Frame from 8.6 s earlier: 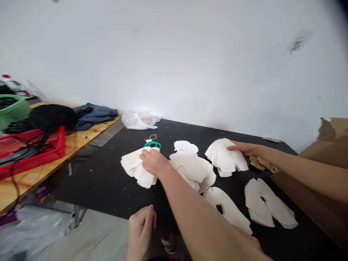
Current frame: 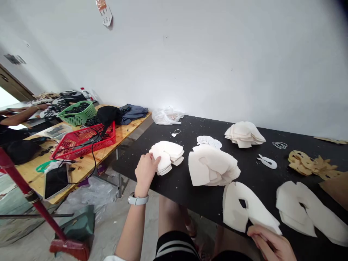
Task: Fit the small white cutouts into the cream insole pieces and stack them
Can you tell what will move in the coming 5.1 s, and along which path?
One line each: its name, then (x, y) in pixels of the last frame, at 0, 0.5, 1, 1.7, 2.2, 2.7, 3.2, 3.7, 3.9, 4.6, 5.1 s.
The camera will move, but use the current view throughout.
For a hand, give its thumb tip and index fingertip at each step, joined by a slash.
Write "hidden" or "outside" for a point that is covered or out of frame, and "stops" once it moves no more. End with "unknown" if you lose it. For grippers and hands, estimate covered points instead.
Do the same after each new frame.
thick fanned stack of cream insole pieces: (244, 134) (244, 134) (242, 132) (251, 132) (245, 134) stops
thin bunch of cream insole pieces: (166, 153) (171, 151) (168, 150) (171, 149) (170, 150) (177, 152) (185, 220) (177, 221) (172, 213) (172, 206) (188, 208)
left hand: (159, 157)/(153, 156) (163, 154)/(157, 158) (164, 154)/(162, 150) (168, 152)/(167, 148) (165, 151)/(162, 146) (165, 155)/(164, 148) (164, 208)/(191, 213) unknown

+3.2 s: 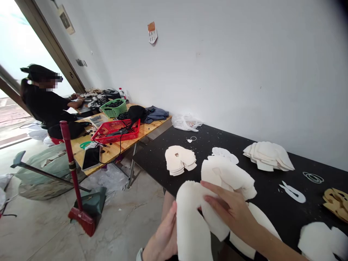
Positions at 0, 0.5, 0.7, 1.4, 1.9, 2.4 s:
thin bunch of cream insole pieces: (197, 214) (190, 217) (187, 208) (183, 204) (196, 209) (238, 233)
right hand: (208, 198)/(198, 183) (200, 199)/(201, 204) (209, 196)/(210, 201) (223, 194)/(219, 196) unknown

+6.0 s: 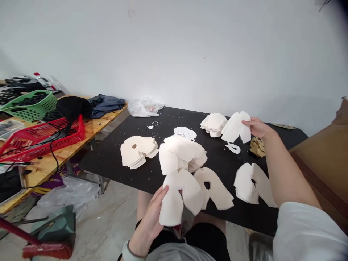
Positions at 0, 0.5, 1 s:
thin bunch of cream insole pieces: (181, 194) (150, 217) (148, 226)
notched cream insole piece: (237, 127) (242, 134) (250, 139)
left hand: (170, 188)/(171, 184) (167, 198)/(167, 208) (170, 213)/(168, 214)
right hand: (240, 123)/(239, 122) (247, 127)/(245, 124) (258, 134)/(256, 129)

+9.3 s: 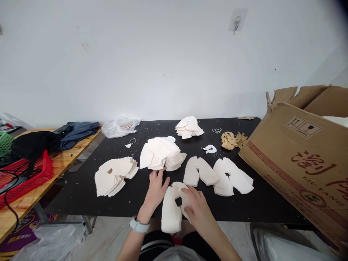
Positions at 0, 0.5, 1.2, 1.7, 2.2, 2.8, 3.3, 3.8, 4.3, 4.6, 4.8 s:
thin bunch of cream insole pieces: (176, 204) (173, 200) (181, 199) (181, 205) (186, 208) (176, 210) (180, 202) (178, 196) (183, 194) stops
U-shaped off-white insole piece: (199, 170) (199, 170) (198, 171) (198, 167) (137, 194) stops
left hand: (168, 177)/(167, 168) (165, 189)/(168, 188) (172, 205)/(171, 184) (174, 213)/(174, 186) (186, 215)/(189, 201) (175, 214)/(164, 180) (169, 192)/(171, 176) (173, 185)/(167, 172) (169, 181)/(174, 174) (176, 188)/(172, 175) (179, 194)/(173, 176)
right hand: (192, 209)/(180, 192) (184, 197)/(182, 193) (201, 183)/(197, 174) (200, 168)/(195, 150) (130, 204)/(125, 179) (186, 202)/(185, 187) (185, 192)/(185, 184) (183, 192)/(184, 174) (191, 184)/(192, 180) (194, 186)/(198, 191) (194, 192)/(198, 195)

